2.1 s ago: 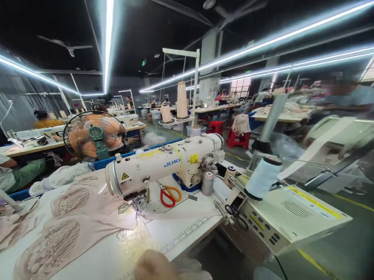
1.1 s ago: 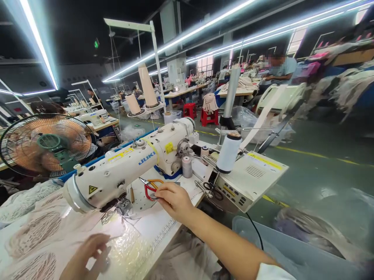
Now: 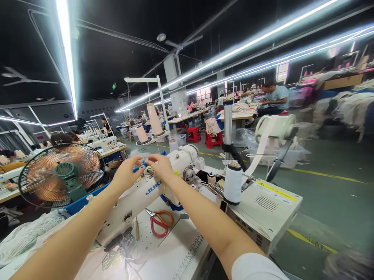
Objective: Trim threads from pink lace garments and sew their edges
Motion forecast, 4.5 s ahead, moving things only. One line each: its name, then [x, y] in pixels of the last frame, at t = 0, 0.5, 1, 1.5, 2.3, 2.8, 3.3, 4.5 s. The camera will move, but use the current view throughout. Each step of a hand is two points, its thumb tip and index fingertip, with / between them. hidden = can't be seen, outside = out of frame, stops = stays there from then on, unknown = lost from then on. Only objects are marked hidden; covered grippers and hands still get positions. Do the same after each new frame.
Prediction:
left hand: [144, 167]/[143, 160] [151, 168]/[149, 163] [145, 170]/[149, 163] [136, 180]/[141, 182] [141, 182]/[138, 181] stops
right hand: [145, 162]/[147, 158] [152, 156]/[153, 153] [144, 168]/[145, 168] [153, 169]/[153, 167] [144, 174]/[145, 170] [147, 175]/[148, 170] [147, 172]/[148, 167] [145, 176]/[145, 172]

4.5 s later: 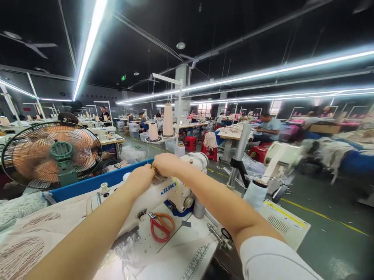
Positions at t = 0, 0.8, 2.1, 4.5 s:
red and orange scissors: [160, 225] [160, 225] [163, 226] [170, 227]
left hand: [154, 179]/[152, 176] [153, 177]/[151, 176] [152, 170]/[151, 172] unknown
right hand: [160, 173]/[160, 169] [157, 170]/[155, 167] [163, 230]/[165, 227] outside

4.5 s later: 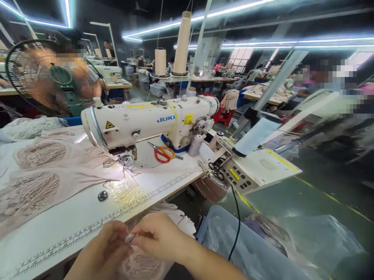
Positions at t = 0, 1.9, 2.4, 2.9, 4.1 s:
metal bobbin case: [103, 196] [124, 244] [131, 250] hidden [107, 253]
right hand: [131, 243]/[128, 243] [134, 247]/[131, 254] [136, 225]/[138, 235] [145, 240]/[149, 246] outside

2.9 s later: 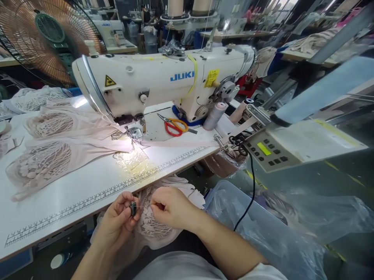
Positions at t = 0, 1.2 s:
right hand: [156, 207]/[159, 213] [142, 246]/[150, 256]

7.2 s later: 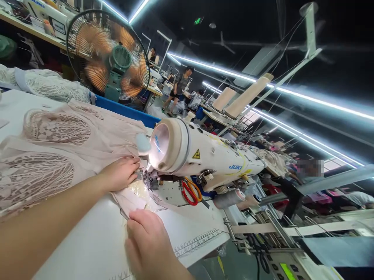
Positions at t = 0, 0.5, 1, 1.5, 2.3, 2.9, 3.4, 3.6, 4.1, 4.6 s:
pink lace garment: [44, 175] [44, 175] [44, 175] [44, 175] [44, 175] [44, 175] [44, 175] [44, 175] [21, 181] [13, 236]
left hand: [136, 174]/[141, 166] [136, 173]/[137, 162] [136, 175]/[137, 162] [134, 174]/[136, 163] [140, 167]/[138, 165] [139, 166]/[138, 165] [134, 183]/[131, 181] [117, 188]/[122, 193] [109, 184]/[123, 174] unknown
right hand: [131, 242]/[125, 227] [132, 240]/[124, 228] [131, 241]/[123, 227] [132, 240]/[124, 228] [134, 241]/[125, 226] [131, 241]/[123, 227] [130, 242]/[124, 228] [130, 241]/[125, 229] [129, 241]/[126, 231] [123, 232]/[131, 216]

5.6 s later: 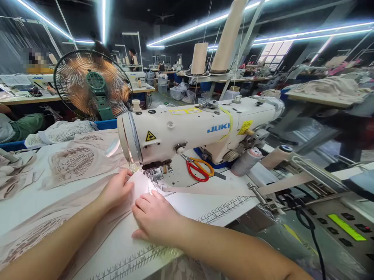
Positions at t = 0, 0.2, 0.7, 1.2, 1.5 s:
pink lace garment: [64, 222] [62, 219] [62, 224] [66, 222] [72, 219]
left hand: [132, 181]/[133, 177] [129, 186]/[138, 173] [133, 187]/[140, 184] unknown
right hand: [130, 240]/[136, 215] [137, 245]/[145, 223] [135, 245]/[142, 218] [149, 245]/[148, 217] [150, 239]/[149, 212]

